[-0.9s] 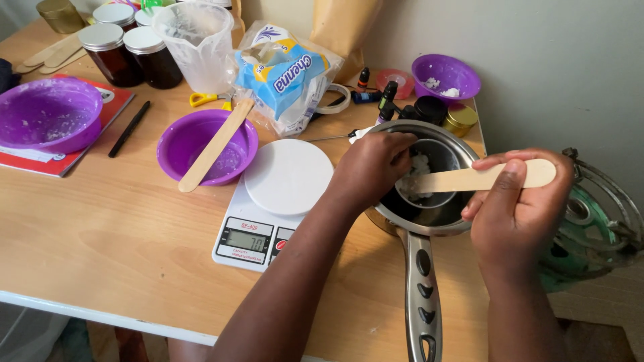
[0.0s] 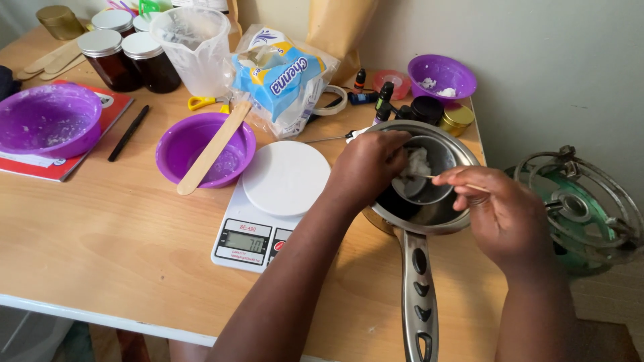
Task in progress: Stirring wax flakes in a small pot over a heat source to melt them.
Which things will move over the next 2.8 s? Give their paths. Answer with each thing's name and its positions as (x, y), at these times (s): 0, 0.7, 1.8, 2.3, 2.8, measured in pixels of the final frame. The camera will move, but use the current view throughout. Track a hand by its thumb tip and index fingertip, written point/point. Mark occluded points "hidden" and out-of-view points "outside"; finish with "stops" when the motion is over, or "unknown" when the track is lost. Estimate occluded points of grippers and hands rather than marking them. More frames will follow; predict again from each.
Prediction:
wooden stirring stick: (458, 183) (486, 175) (452, 182) (491, 174) (480, 164)
right hand: (470, 190)/(455, 182) (524, 160)/(526, 155) (455, 181)/(442, 179) (519, 167)/(520, 166) (504, 159)/(522, 164)

